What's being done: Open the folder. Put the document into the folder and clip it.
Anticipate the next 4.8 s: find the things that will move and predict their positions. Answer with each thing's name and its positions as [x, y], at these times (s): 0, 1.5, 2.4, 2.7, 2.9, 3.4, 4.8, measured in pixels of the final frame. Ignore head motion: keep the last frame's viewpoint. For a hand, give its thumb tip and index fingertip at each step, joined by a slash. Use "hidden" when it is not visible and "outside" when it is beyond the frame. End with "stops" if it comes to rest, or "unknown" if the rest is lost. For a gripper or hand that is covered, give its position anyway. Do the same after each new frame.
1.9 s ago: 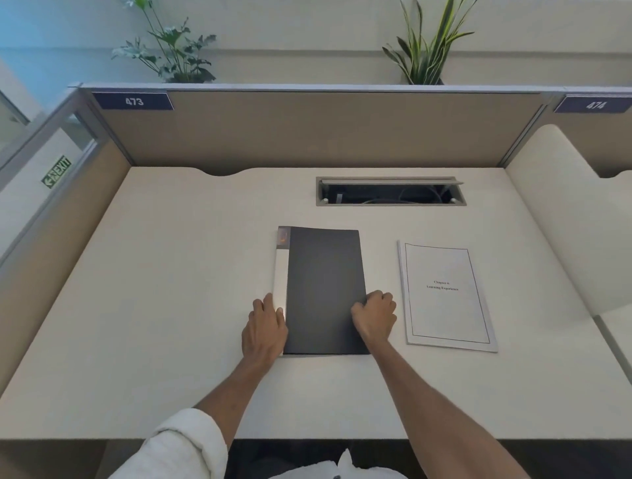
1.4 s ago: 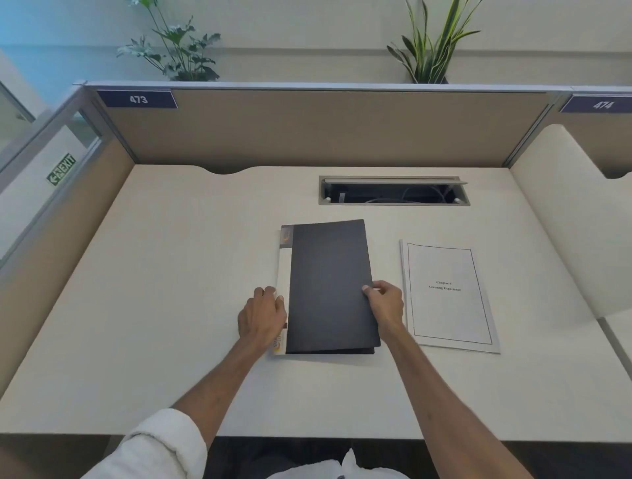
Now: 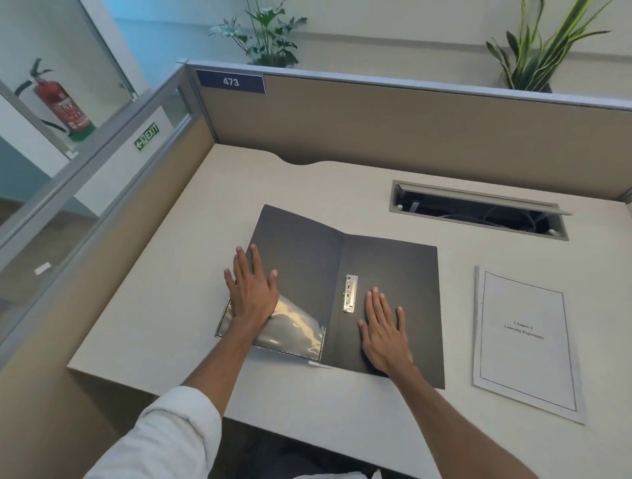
left hand: [272, 272]/[249, 247] [347, 303]/[339, 271] [347, 295]/[353, 283] [350, 268]/[353, 264] [351, 266]/[354, 264] [353, 273]/[353, 253] [485, 319]/[476, 302]
right hand: [364, 316]/[371, 289] [382, 307]/[393, 284] [383, 308]/[392, 284] [383, 308]/[393, 284] [383, 309]/[394, 285] [384, 308]/[394, 284] [571, 349]/[573, 353]

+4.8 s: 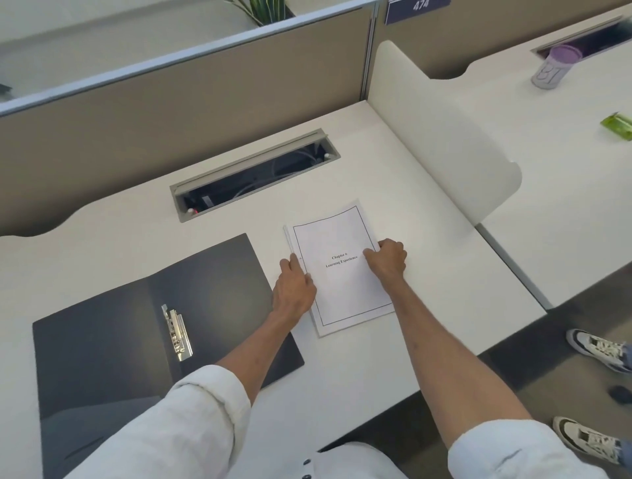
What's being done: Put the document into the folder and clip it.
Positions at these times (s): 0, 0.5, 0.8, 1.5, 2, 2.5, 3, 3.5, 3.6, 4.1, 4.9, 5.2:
white printed document: [342, 267] [336, 263] [309, 269] [235, 308] [229, 312] [223, 317] [222, 319] [222, 320] [222, 319] [217, 322] [228, 316] [228, 316]
left hand: [303, 274]/[293, 263] [292, 279]/[290, 270] [255, 285]/[264, 273] [155, 358]/[167, 347] [170, 368]/[173, 363] [174, 366]/[178, 360] [180, 376]/[186, 367] [177, 379]/[187, 375] [178, 379]/[186, 373] [215, 399]/[178, 357] stops
right hand: [371, 253]/[373, 255] [367, 250]/[370, 242] [339, 252]/[341, 245] [265, 292]/[266, 288] [254, 290]/[261, 281] [249, 291]/[263, 290] [260, 298]/[264, 290] [262, 298]/[265, 295] [263, 297]/[265, 292] [251, 278]/[254, 275] [193, 270]/[191, 267] [191, 271]/[189, 267]

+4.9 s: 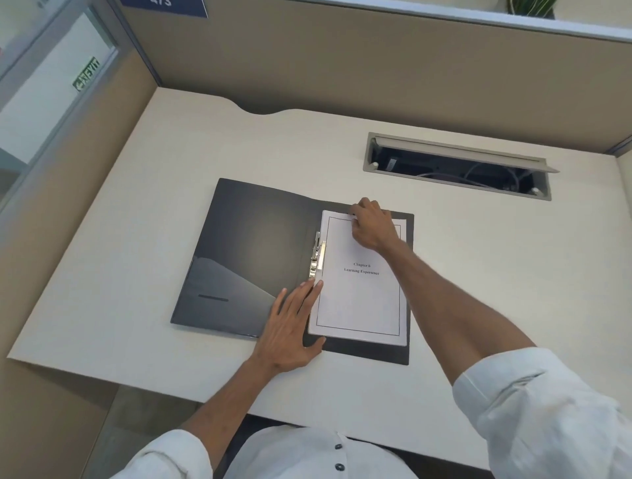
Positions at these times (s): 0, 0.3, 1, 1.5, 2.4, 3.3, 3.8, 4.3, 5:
left hand: [325, 337]/[316, 283] [325, 334]/[314, 285] [319, 310]/[310, 284] [310, 308]/[312, 298] [314, 316]/[315, 308] [304, 256]/[300, 231] [305, 248]/[322, 225] [316, 255]/[318, 251] [310, 275]/[303, 246]
right hand: [364, 220]/[357, 215] [361, 220]/[356, 214] [408, 249]/[398, 235] [425, 319]/[411, 308] [421, 322]/[410, 314] [355, 290]/[354, 259] stops

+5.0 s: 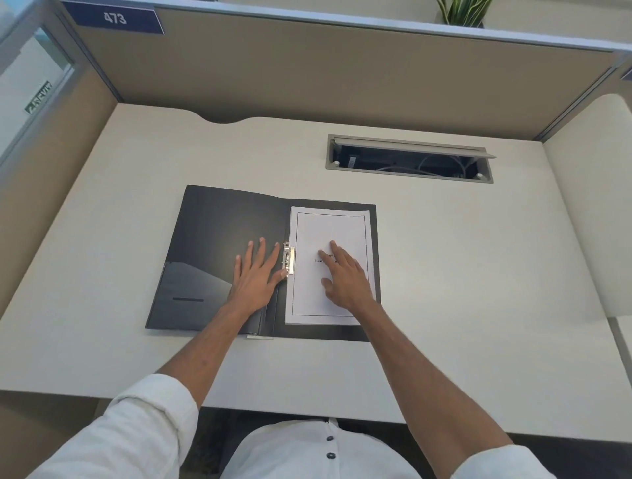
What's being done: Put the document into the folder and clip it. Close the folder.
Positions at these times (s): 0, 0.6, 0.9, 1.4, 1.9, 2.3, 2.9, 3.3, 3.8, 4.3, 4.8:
dark grey clip folder: [274, 262] [274, 262] [274, 262] [275, 266] [268, 265] [294, 268] [342, 268] [338, 269] [328, 267] [284, 238] [278, 199]
left hand: [282, 268]/[274, 241] [285, 272]/[274, 243] [274, 275]/[261, 246] [175, 267]/[155, 259] [149, 259]/[167, 235] [246, 245]/[247, 210] [320, 285]/[321, 258] [318, 292]/[315, 262] [303, 292]/[301, 261] [260, 264]/[256, 235] [251, 221]/[251, 194]
right hand: [325, 277]/[323, 249] [325, 276]/[323, 249] [320, 262]/[321, 244] [232, 281]/[231, 251] [226, 258]/[229, 243] [289, 219]/[269, 233] [379, 265]/[381, 260] [361, 287]/[372, 260] [333, 286]/[342, 257] [288, 256]/[295, 227] [281, 219]/[288, 192]

